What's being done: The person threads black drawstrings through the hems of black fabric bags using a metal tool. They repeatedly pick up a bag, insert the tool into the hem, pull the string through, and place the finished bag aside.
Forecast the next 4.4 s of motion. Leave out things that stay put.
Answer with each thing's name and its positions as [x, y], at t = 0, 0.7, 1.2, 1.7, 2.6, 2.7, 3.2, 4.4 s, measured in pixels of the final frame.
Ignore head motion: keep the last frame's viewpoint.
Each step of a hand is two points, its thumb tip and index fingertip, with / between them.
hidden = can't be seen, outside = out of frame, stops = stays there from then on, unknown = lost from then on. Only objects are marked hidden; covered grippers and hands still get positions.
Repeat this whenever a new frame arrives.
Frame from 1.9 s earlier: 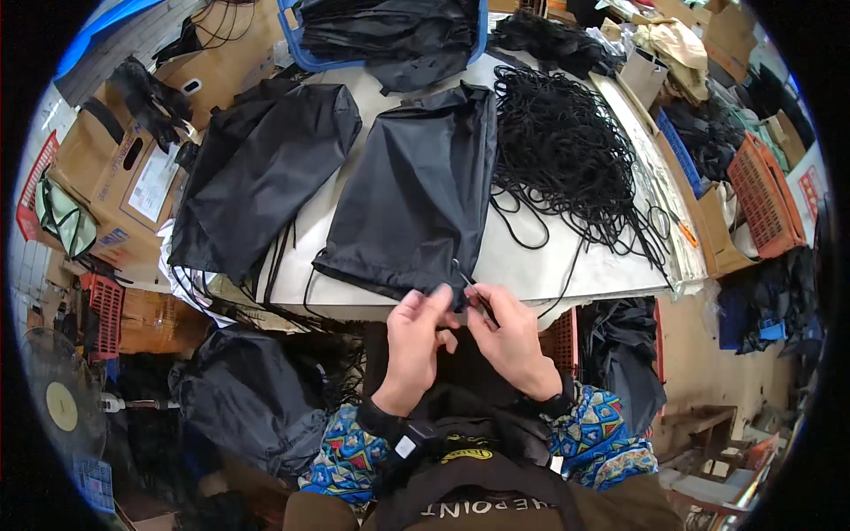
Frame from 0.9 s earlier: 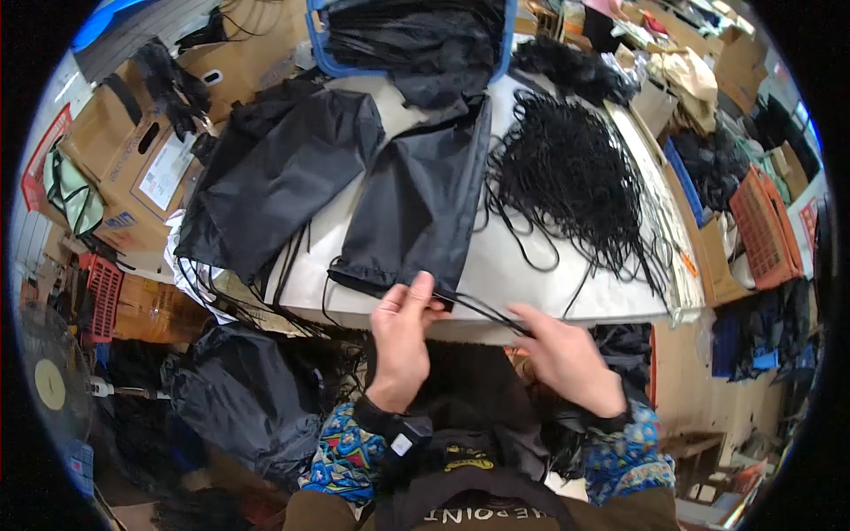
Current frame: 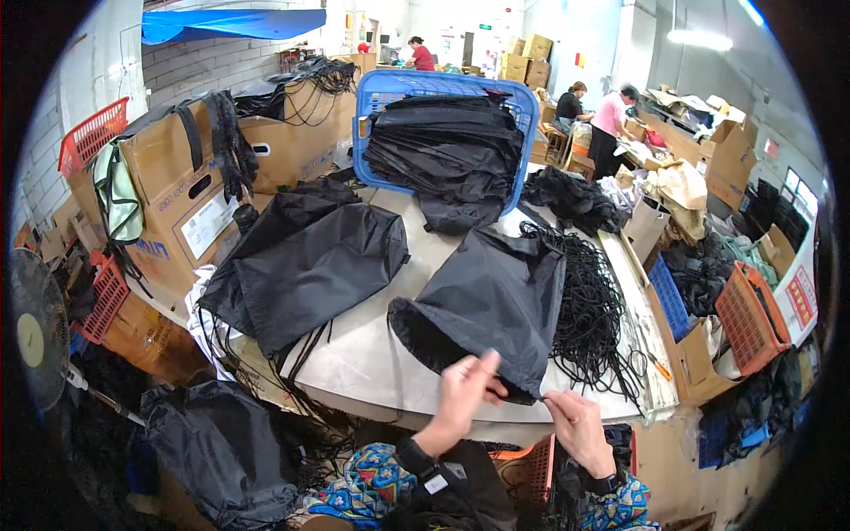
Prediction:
black fabric bag: [489, 308] [510, 297] [582, 312] [471, 303] [475, 318] [475, 321] [480, 315] [490, 322]
metal threading tool: [542, 398] [538, 392] [735, 366] [718, 455] [475, 379] [466, 381] [481, 396] [484, 427]
black drawstring: hidden [422, 327] [668, 362] [548, 413] [461, 428] [458, 423] [455, 413] [475, 421]
left hand: [486, 349]/[492, 370] [530, 361]/[525, 354] [527, 414]/[541, 398] [418, 375]/[424, 353] [442, 416]/[451, 429] [436, 411]/[447, 424] [441, 396]/[440, 397] [460, 398]/[455, 406]
right hand: [551, 404]/[549, 399] [545, 399]/[541, 401] [717, 373]/[708, 362] [721, 453]/[719, 448] [486, 388]/[475, 394] [477, 393]/[466, 398] [492, 414]/[487, 410] [497, 443]/[498, 432]

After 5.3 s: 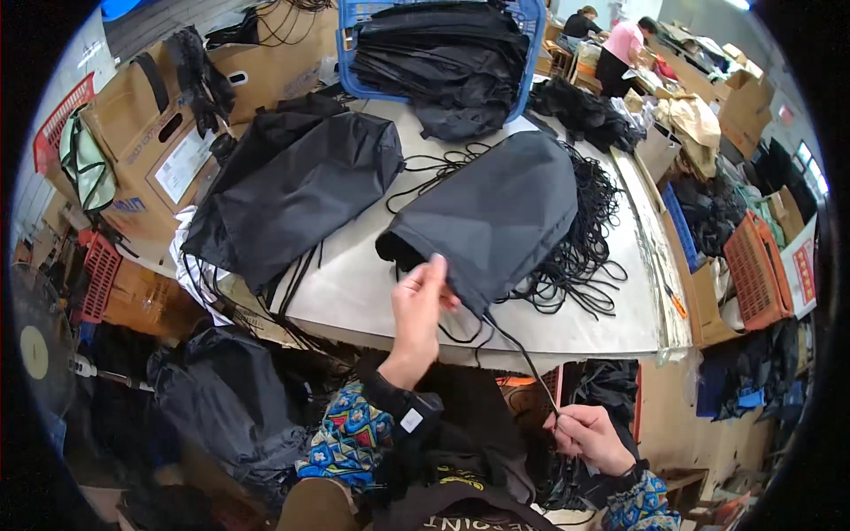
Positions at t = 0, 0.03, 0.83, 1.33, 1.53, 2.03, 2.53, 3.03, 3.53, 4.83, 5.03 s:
black fabric bag: [489, 219] [494, 227] [568, 245] [601, 297] [584, 303] [490, 357] [471, 377] [384, 393] [310, 372] [242, 408] [269, 286]
metal threading tool: [545, 392] [549, 397] [514, 369] [672, 222] [672, 209] [756, 246] [681, 268] [567, 243] [579, 199] [636, 169] [597, 225]
black drawstring: [511, 342] [526, 346] [603, 284] [649, 238] [636, 246] [650, 268] [620, 310] [337, 304] hidden [334, 316] [337, 312]
pile of black cords: [584, 232] [584, 232] [584, 232] [584, 232] [584, 232] [584, 232] [584, 232] [473, 239] [503, 198] [522, 199] [522, 199]
left hand: [456, 265]/[464, 286] [462, 268]/[470, 291] [523, 329]/[516, 330] [516, 351]/[523, 333] [498, 349]/[502, 338] [445, 305]/[421, 249] [461, 297]/[462, 296] [274, 339]/[280, 333] [150, 400]/[130, 379] [128, 326]/[128, 298] [91, 239]/[99, 220]
right hand: [557, 413]/[543, 417] [560, 414]/[546, 421] [522, 379]/[517, 375] [712, 252]/[707, 238] [668, 220]/[653, 210] [765, 234]/[755, 214] [682, 285]/[682, 270] [590, 267]/[576, 252] [573, 219]/[569, 216] [630, 196]/[623, 186] [628, 243]/[623, 238]

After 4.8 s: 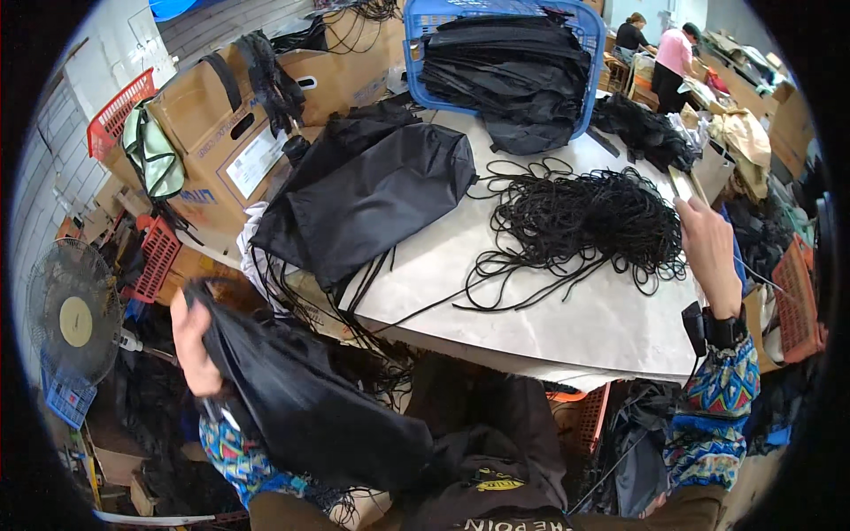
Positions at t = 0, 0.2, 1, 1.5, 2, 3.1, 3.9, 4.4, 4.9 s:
black fabric bag: [303, 396] [342, 283] [407, 195] [324, 176] [354, 214] [366, 183] [374, 186] [359, 188] [359, 188]
metal threading tool: [693, 192] [656, 247] [437, 246] [535, 300] [545, 323] [528, 241] [593, 227] [599, 244] [664, 258]
black drawstring: [412, 316] [415, 312] [424, 298] [430, 290] [421, 270] [444, 225] [372, 263] [376, 251] [376, 251]
black drawstring: hidden hidden hidden [502, 315] [502, 315] [502, 315] [502, 315] [593, 334] [587, 303]
pile of black cords: [587, 219] [587, 219] [587, 219] [587, 219] [587, 219] [581, 198] [616, 212] [622, 213] [646, 221]
left hand: [195, 308]/[197, 281] [161, 223]/[170, 206] [347, 255]/[355, 237] [366, 278]/[395, 276] [320, 326]/[329, 308] [395, 185]/[385, 172] [390, 218]/[390, 201] [526, 427]/[522, 423] [489, 320]/[509, 313]
right hand: [687, 220]/[682, 209] [683, 265]/[679, 260] [452, 272]/[457, 245] [534, 313]/[540, 301] [543, 332]/[552, 324] [540, 250]/[538, 231] [597, 243]/[603, 235] [607, 258]/[600, 246] [674, 275]/[674, 276]

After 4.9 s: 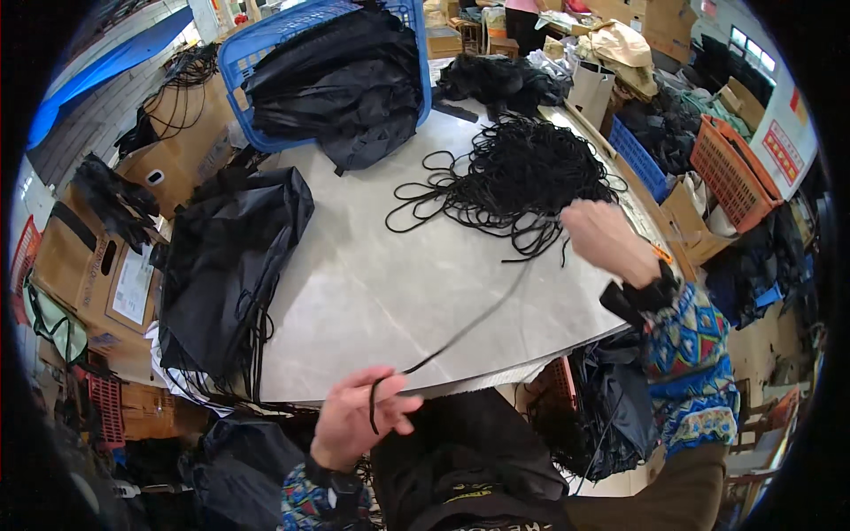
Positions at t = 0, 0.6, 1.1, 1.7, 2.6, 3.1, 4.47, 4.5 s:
metal threading tool: [558, 216] [513, 297] [459, 377] [472, 408] [469, 406] [467, 413] [601, 367] [598, 366]
black drawstring: [458, 335] [463, 400] [488, 379] [470, 380] [475, 376] [474, 376] [552, 354] [550, 356]
left hand: [365, 385]/[383, 369] [425, 382]/[437, 369] [452, 390]/[461, 380] [429, 407]/[435, 398] [434, 413]/[439, 409] [434, 415]/[438, 410] [420, 400]/[418, 399] [449, 407]/[447, 405]
right hand: [576, 231]/[577, 231] [641, 309]/[634, 291] [475, 413]/[464, 409] [492, 433]/[478, 422] [496, 429]/[487, 412] [496, 434]/[488, 420] [583, 404]/[568, 401] [595, 398]/[577, 395]

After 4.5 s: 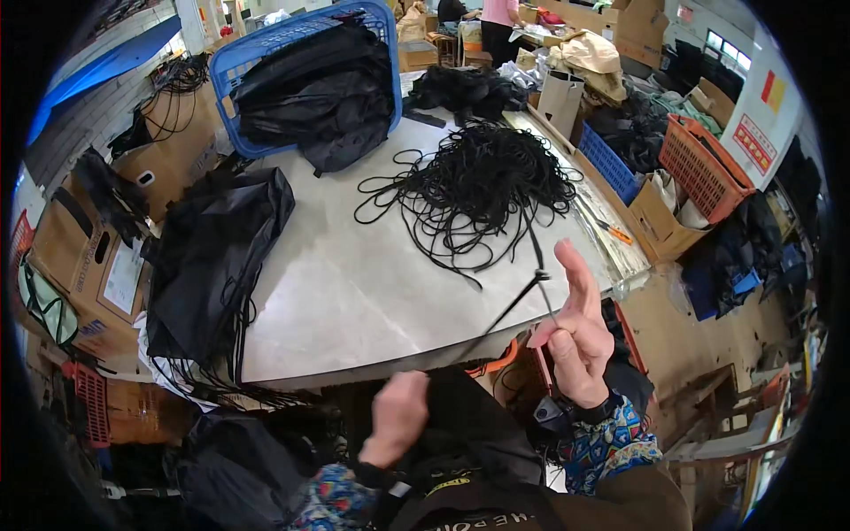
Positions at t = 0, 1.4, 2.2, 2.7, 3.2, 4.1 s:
metal threading tool: [549, 305] [489, 358] [758, 364] hidden hidden [595, 282]
black drawstring: [507, 308] [513, 286] [640, 307] [632, 339] [628, 354] [589, 277]
pile of black cords: [485, 175] [485, 175] [506, 175] [478, 175] [499, 158] [494, 165]
left hand: [424, 380]/[422, 379] [469, 393]/[468, 387] [493, 231]/[502, 179] [420, 162]/[415, 152] [491, 181]/[506, 160] [546, 361]/[550, 350]
right hand: [548, 333]/[533, 338] [509, 363]/[511, 390] [760, 379]/[747, 388] unknown

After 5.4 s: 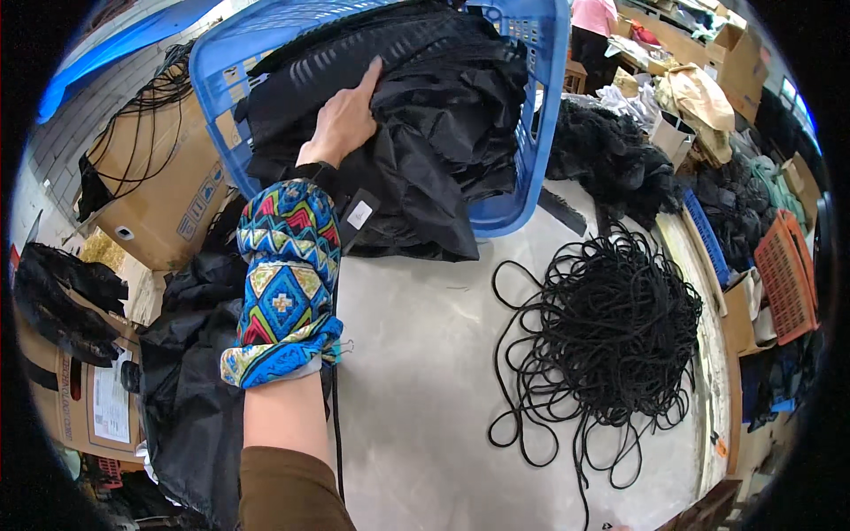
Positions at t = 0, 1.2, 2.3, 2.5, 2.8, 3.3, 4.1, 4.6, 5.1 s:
metal threading tool: hidden [593, 514] outside outside outside outside outside outside outside
black fabric bag: [405, 199] [437, 420] outside outside outside outside outside outside outside
stack of black fabric bags: [398, 113] [469, 206] [386, 285] stops
left hand: [364, 112]/[374, 65] [376, 184]/[386, 110] outside outside outside outside outside outside outside
right hand: outside/[610, 528] [598, 522]/[600, 524] outside outside outside outside outside outside outside

